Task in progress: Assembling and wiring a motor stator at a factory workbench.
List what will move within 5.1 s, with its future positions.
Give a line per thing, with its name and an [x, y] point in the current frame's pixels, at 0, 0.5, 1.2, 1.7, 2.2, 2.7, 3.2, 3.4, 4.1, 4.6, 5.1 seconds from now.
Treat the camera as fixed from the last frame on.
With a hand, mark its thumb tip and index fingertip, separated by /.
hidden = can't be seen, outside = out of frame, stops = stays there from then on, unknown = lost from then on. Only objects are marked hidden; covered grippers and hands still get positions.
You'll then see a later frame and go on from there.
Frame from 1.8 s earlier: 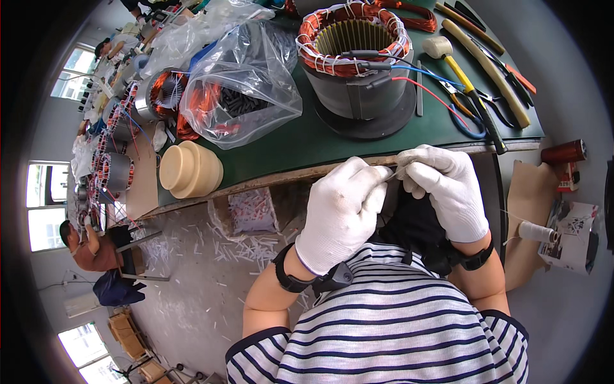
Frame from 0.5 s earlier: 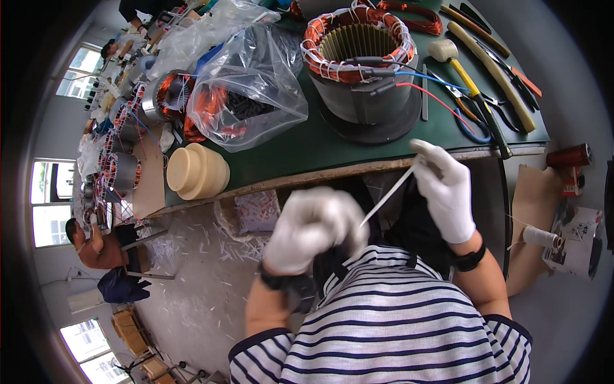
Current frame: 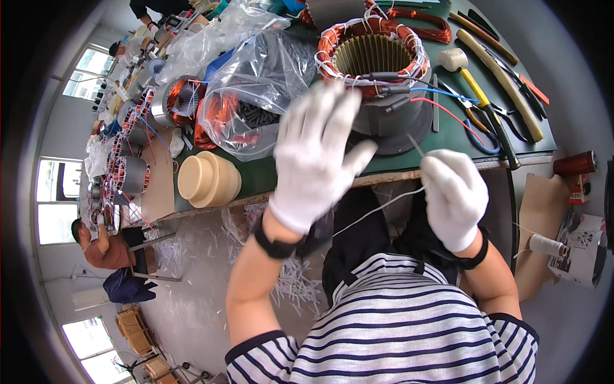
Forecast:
white lacing cord: [381, 207] [372, 192] [377, 147] [398, 128] [425, 148] [408, 117] [431, 145] [439, 144] [400, 121] [378, 111] [391, 120]
thin metal lacing needle: [415, 145] [400, 118] hidden hidden hidden hidden [459, 236] [450, 225] [380, 156] hidden hidden
left hand: [360, 150]/[352, 107] [375, 105]/[376, 39] [370, 109]/[352, 18] [400, 149]/[405, 128] [391, 134]/[404, 141] [363, 133]/[377, 134] [368, 129]/[387, 135] [370, 131]/[387, 136] [376, 153]/[383, 159] [371, 162]/[372, 152] [373, 163]/[365, 146]
right hand: [428, 172]/[427, 160] [408, 153]/[405, 138] [409, 42]/[393, 2] [392, 238]/[372, 230] [474, 306]/[474, 305] [419, 163]/[411, 164] [457, 260]/[458, 258] [468, 275]/[470, 275] [393, 158]/[388, 150] [391, 148]/[383, 137] [388, 147]/[385, 153]

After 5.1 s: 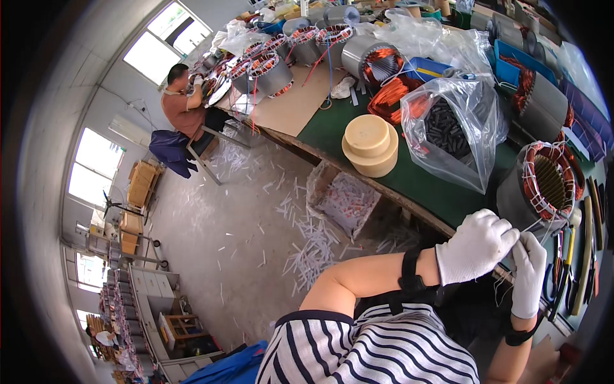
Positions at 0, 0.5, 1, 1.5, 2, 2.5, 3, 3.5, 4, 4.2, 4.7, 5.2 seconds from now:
white lacing cord: [533, 230] [533, 222] [530, 229] [531, 231] [534, 246] [530, 233] [530, 230] [533, 231] [518, 251] [513, 261] [524, 241] [523, 236]
small red lighter: hidden hidden hidden hidden hidden hidden hidden hidden hidden hidden [438, 173] [482, 221]
left hand: [507, 246]/[513, 233] [499, 233]/[501, 226] [496, 246]/[499, 246] [494, 247]/[498, 251] [492, 244]/[489, 250] [519, 245]/[520, 248] [507, 254]/[513, 249] [510, 252]/[518, 244] [498, 264]/[494, 260] [459, 219]/[452, 216] [431, 171]/[430, 165] [486, 219]/[481, 228]
right hand: [517, 244]/[512, 245] [509, 244]/[505, 236] [504, 250]/[505, 244] [505, 254]/[506, 249] [531, 254]/[536, 248] [525, 254]/[517, 255] [521, 259]/[525, 246] [525, 254]/[522, 249] [495, 287]/[496, 285] [513, 279]/[515, 270] [521, 248]/[526, 245] [532, 233]/[524, 230]

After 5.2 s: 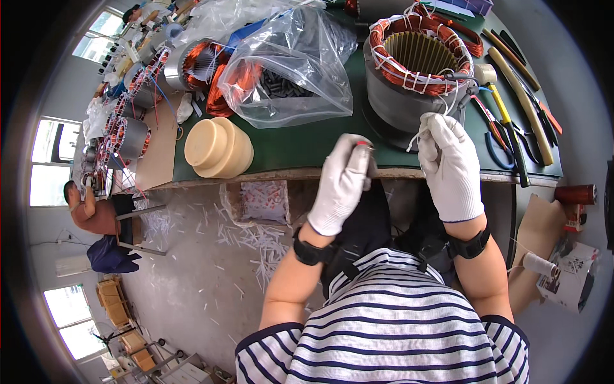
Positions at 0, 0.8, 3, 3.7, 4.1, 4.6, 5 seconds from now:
white lacing cord: [424, 130] [420, 129] [439, 155] [451, 140] [441, 123] [465, 121] [433, 148]
small red lighter: [364, 145] [376, 141] hidden hidden hidden hidden hidden
left hand: [363, 142]/[371, 151] [361, 129]/[367, 139] [432, 109]/[424, 102] [433, 102]/[438, 82] [428, 99]/[437, 93] [428, 113]/[434, 105] [425, 97]/[437, 79]
right hand: [433, 121]/[421, 123] [427, 125]/[417, 125] [449, 96]/[453, 72] unknown

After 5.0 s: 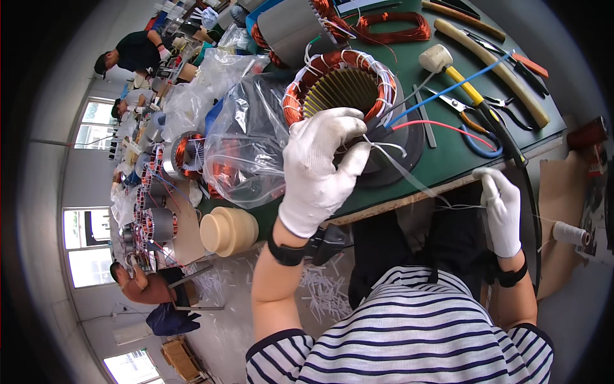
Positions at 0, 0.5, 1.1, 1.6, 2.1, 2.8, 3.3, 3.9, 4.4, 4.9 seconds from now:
motor stator with copper windings and lead wires: [345, 102] [353, 95] [359, 88] [353, 90] [358, 93] [353, 102] stops
white lacing cord: [405, 173] [380, 164] [399, 163] [403, 153] [392, 147] [382, 140] [383, 138] [383, 141] [385, 140] [381, 136]
left hand: [358, 145]/[356, 126] [353, 151]/[406, 120] [365, 145]/[404, 117] [364, 147]/[391, 125] [365, 144]/[397, 121] [370, 144]/[385, 101] [372, 140]/[391, 114] [377, 145]/[380, 131] [371, 147]/[376, 128] [364, 138]/[376, 122]
right hand: [485, 177]/[475, 175] [390, 189]/[389, 188] [421, 194]/[421, 195] [435, 196]/[428, 211] [414, 146]/[407, 163] [384, 148]/[398, 178] [386, 145]/[403, 170] [396, 146]/[404, 161] [402, 150]/[411, 157] [397, 143]/[406, 152]

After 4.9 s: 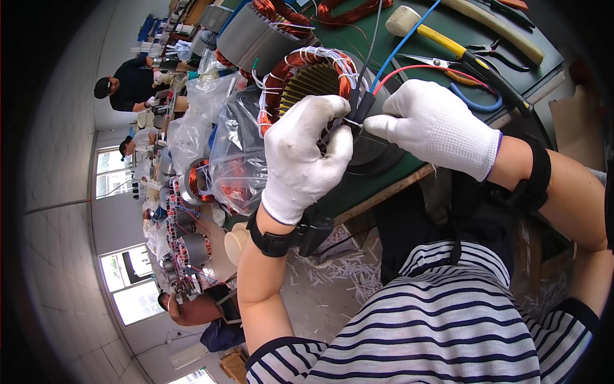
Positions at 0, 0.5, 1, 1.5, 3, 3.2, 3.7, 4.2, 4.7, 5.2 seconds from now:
white lacing cord: [353, 123] [356, 118] [352, 121] [352, 122] [358, 136] [357, 133] [349, 124] [378, 150] stops
left hand: [336, 131]/[341, 111] [338, 123]/[349, 91] [339, 125]/[348, 94] [341, 127]/[348, 96] [344, 135]/[332, 98] [349, 138]/[331, 98] [363, 128]/[333, 93] [359, 135]/[332, 99] [350, 132]/[329, 101] [348, 127]/[326, 92]
right hand: [372, 126]/[389, 131] [373, 123]/[388, 123] [373, 123]/[390, 125] [371, 124]/[392, 126] [387, 137]/[406, 148] [387, 133]/[410, 145] [411, 129]/[399, 141] [366, 117]/[384, 111] [391, 117]/[395, 95] [367, 115]/[355, 86]

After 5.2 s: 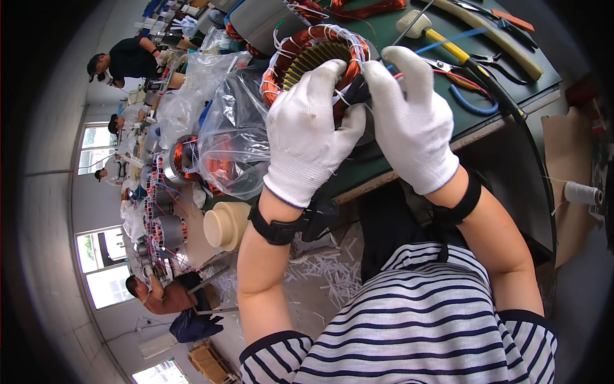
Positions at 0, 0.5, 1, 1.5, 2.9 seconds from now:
motor stator with copper windings and lead wires: [324, 79] [318, 81] [325, 78] [318, 85] [311, 87]
white lacing cord: [342, 98] [342, 98] [369, 108] [381, 137] [402, 136]
left hand: [354, 105]/[339, 68] [355, 104]/[341, 42] [354, 100]/[341, 38] [348, 104]/[281, 44] [339, 113]/[318, 62]
right hand: [374, 96]/[369, 64] [386, 94]/[385, 57] [378, 100]/[381, 84] [312, 39]/[291, 14] [519, 232]/[518, 229]

